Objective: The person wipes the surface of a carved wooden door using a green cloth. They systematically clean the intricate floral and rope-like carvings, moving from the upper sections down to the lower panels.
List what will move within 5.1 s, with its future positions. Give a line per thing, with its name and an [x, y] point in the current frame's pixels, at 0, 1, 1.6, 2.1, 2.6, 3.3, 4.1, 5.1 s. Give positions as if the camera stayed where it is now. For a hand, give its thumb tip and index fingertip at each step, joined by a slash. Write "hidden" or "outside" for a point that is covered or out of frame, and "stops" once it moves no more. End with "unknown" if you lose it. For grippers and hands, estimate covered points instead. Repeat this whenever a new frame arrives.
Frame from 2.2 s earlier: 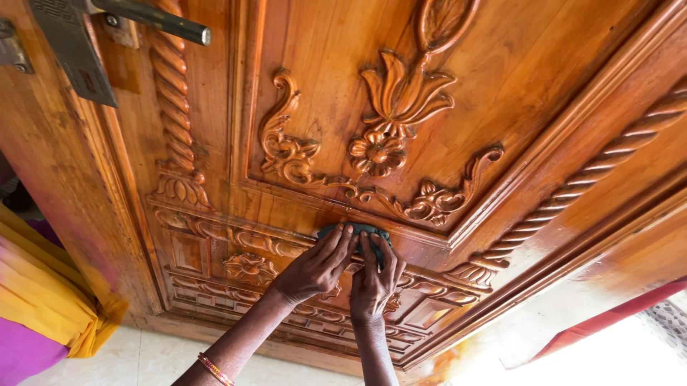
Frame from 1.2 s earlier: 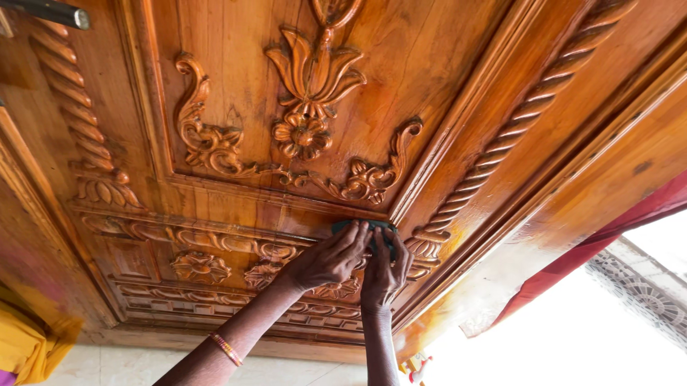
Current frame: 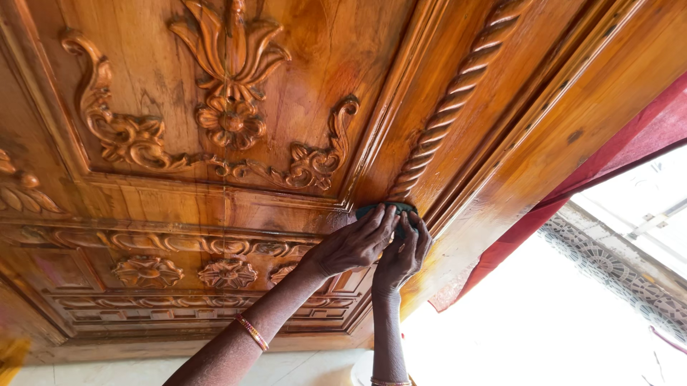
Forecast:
green cloth: [389, 214] [342, 245] [285, 235] [203, 225] [137, 211] [105, 202] outside [39, 209]
left hand: [377, 238]/[392, 214] [326, 266]/[340, 245] [268, 260]/[281, 237] [186, 248]/[198, 226] [118, 236]/[129, 214] [92, 229]/[90, 203] outside [32, 234]/[19, 212]
right hand: [402, 232]/[405, 217] [348, 263]/[353, 246] [294, 267]/[293, 233] [220, 259]/[208, 222] [158, 253]/[130, 210] [136, 240]/[104, 199] outside [71, 234]/[22, 209]

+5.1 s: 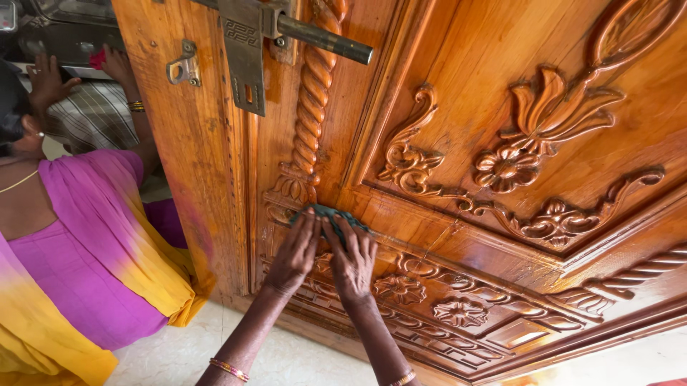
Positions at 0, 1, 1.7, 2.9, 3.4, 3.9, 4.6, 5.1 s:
green cloth: [328, 220] [364, 217] [410, 233] [533, 286] [557, 294] [576, 296] [647, 259] [670, 228]
left hand: [311, 234]/[316, 218] [354, 248]/[360, 223] [395, 255]/[400, 230] [500, 298]/[530, 279] [519, 306]/[552, 288] [549, 314]/[581, 300] [592, 278]/[631, 257] [610, 236]/[647, 217]
right hand: [342, 245]/[330, 221] [370, 248]/[368, 225] [416, 251]/[411, 236] [532, 311]/[537, 288] [553, 317]/[559, 297] [584, 319]/[589, 303] [641, 292]/[660, 266] [653, 255]/outside

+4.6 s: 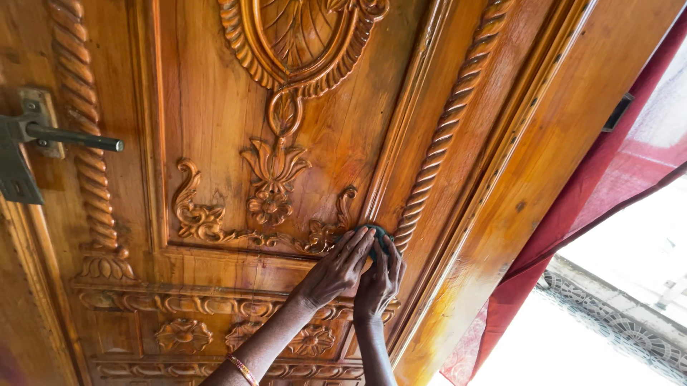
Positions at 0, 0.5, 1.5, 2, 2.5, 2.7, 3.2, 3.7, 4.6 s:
green cloth: [375, 237] [373, 213] [318, 258] [250, 253] [196, 251] [179, 253] [141, 260] [134, 280] [175, 112]
left hand: [354, 262]/[366, 239] [351, 228]/[362, 209] [297, 279]/[304, 254] [232, 272]/[236, 249] [179, 273]/[181, 248] [158, 277]/[160, 253] [119, 284]/[120, 264] [112, 306]/[111, 284] [160, 131]/[156, 107]
right hand: [380, 261]/[377, 239] [372, 233]/[374, 211] [323, 287]/[317, 256] [261, 281]/[250, 250] [209, 282]/[192, 251] [193, 286]/[174, 255] [159, 290]/[132, 265] [146, 297]/[118, 280] [192, 146]/[157, 111]

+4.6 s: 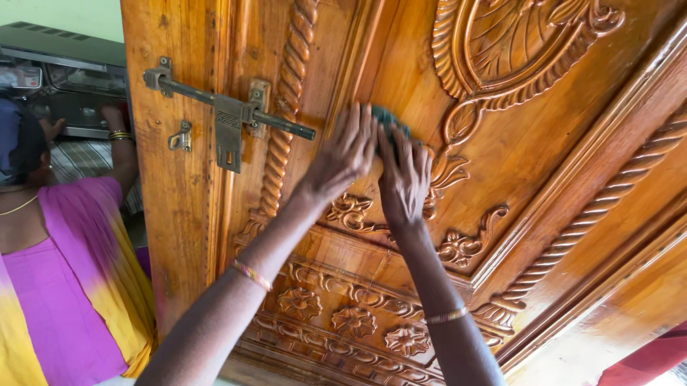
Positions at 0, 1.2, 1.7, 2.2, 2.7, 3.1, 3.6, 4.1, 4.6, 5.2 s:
green cloth: [388, 125] [489, 153] [570, 140] [527, 185] outside [669, 154] [571, 210] [612, 132] [582, 127] [572, 137]
left hand: [363, 138]/[371, 118] [462, 169]/[476, 148] [531, 147]/[548, 135] [491, 194]/[497, 187] [639, 74]/[661, 69] [609, 163]/[647, 152] [528, 216]/[551, 207] [567, 146]/[593, 124] [532, 130]/[576, 114] [515, 138]/[546, 125]
right hand: [393, 155]/[383, 125] [505, 183]/[502, 158] [585, 160]/[587, 153] [538, 210]/[539, 193] outside [686, 180]/outside [580, 235]/[584, 228] [604, 159]/[622, 130] [576, 143]/[597, 115] [565, 150]/[583, 125]

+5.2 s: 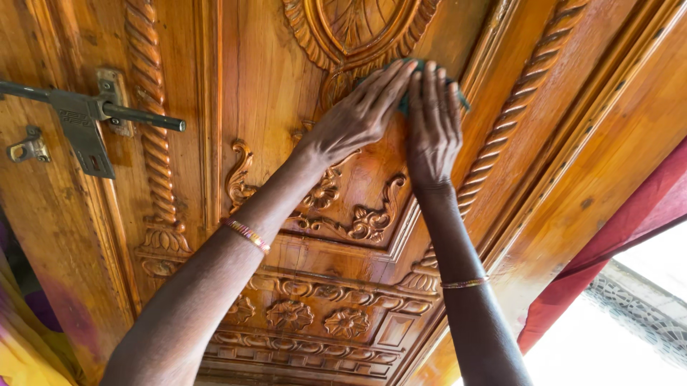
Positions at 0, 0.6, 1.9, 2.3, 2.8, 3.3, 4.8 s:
green cloth: [416, 86] [372, 137] outside outside outside [198, 11] [181, 143]
left hand: [374, 96]/[393, 77] [352, 150]/[367, 134] [113, 3]/outside [57, 17]/outside outside [171, 61]/[184, 27] [183, 160]/[172, 138]
right hand: [413, 100]/[416, 71] [387, 166]/[379, 130] outside [105, 21]/outside outside [199, 41]/[182, 11] [204, 169]/[180, 139]

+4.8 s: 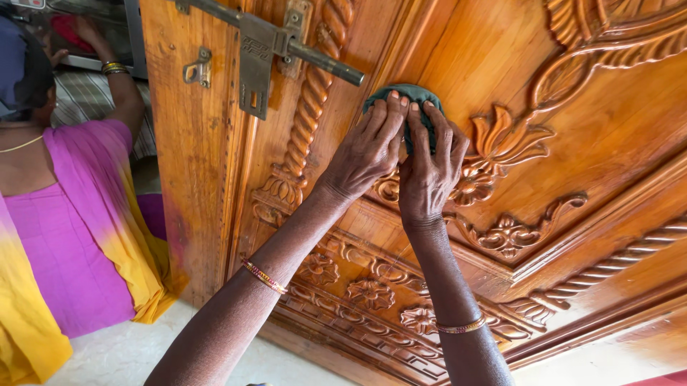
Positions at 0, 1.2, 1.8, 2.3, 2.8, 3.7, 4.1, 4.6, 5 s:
green cloth: [405, 109] [314, 115] [286, 167] [327, 211] [341, 213] [400, 226] [415, 243] [440, 252] [463, 273]
left hand: [391, 126]/[398, 101] [295, 138]/[293, 111] [264, 188]/[268, 162] [309, 226]/[316, 209] [324, 228]/[331, 211] [377, 237]/[387, 222] [394, 256]/[404, 242] [418, 264]/[428, 252] [444, 283]/[452, 271]
right hand: [416, 143]/[415, 107] [317, 135]/[306, 111] [295, 186]/[278, 162] [330, 231]/[326, 211] [348, 233]/[345, 212] [401, 244]/[399, 229] [424, 270]/[419, 249] [454, 282]/[448, 260] [473, 303]/[471, 280]

